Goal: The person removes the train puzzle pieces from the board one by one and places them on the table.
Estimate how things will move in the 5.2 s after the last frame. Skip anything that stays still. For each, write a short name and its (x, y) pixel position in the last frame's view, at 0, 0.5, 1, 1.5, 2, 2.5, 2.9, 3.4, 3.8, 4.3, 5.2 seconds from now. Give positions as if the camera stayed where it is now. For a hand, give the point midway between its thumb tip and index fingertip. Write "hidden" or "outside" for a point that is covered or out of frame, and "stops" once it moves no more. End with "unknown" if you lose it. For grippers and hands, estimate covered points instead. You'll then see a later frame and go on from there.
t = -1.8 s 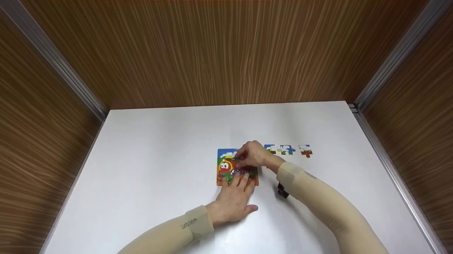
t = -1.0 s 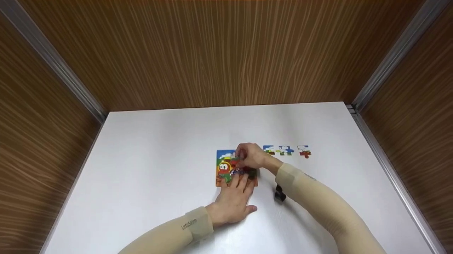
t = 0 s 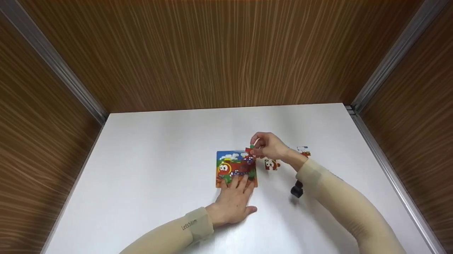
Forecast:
red train puzzle piece with purple wheels: (250, 155) (272, 157) (287, 164) (289, 166) stops
red and green train carriage puzzle piece: (250, 169) (250, 169) (250, 169) (250, 169) (250, 169) (250, 169) (250, 169) (248, 168) (248, 166) (258, 164) (307, 166)
right hand: (255, 147) (277, 149) (290, 155) (291, 159) (291, 159) (274, 156) (256, 160) (250, 165) (250, 162) (262, 156) (309, 160)

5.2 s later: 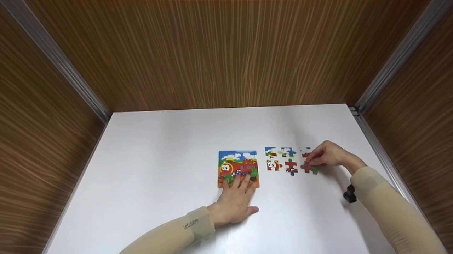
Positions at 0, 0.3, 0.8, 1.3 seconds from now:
left hand: (262, 194) (262, 194) (262, 193) (254, 185)

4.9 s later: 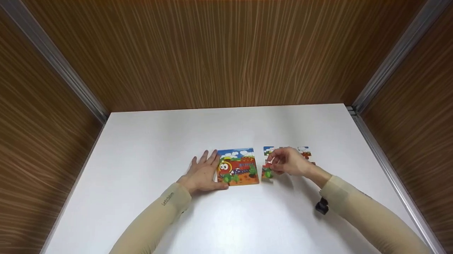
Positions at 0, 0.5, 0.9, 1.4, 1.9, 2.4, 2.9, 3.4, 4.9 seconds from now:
corner puzzle piece with red train nose and cactus: (268, 172) (273, 182) stops
orange edge puzzle piece with green cactus: (238, 179) (238, 179) (238, 179) (238, 179) (238, 179) (238, 179) (238, 179) (238, 178) (248, 173)
right hand: (273, 164) (277, 173) (278, 175) (279, 174) (269, 171) (247, 172) (241, 174) (241, 173) (252, 166)

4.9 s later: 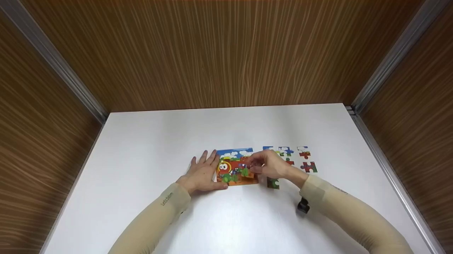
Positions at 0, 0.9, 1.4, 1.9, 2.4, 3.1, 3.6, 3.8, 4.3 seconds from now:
orange edge puzzle piece with green cactus: (247, 173) (278, 168) (291, 177) (291, 184) stops
right hand: (251, 166) (283, 161) (296, 169) (297, 177) (297, 177) (295, 174) (278, 167) (271, 167) (255, 169)

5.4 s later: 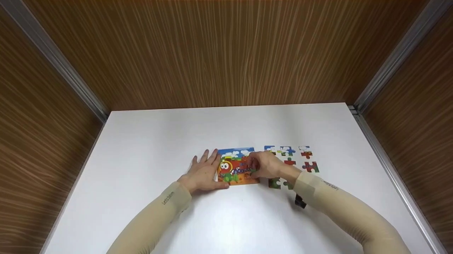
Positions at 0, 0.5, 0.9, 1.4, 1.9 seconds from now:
orange corner puzzle piece with dark rock: (252, 177) (252, 175) (260, 174) (281, 171) (305, 177)
right hand: (253, 171) (257, 167) (266, 165) (286, 162) (307, 167)

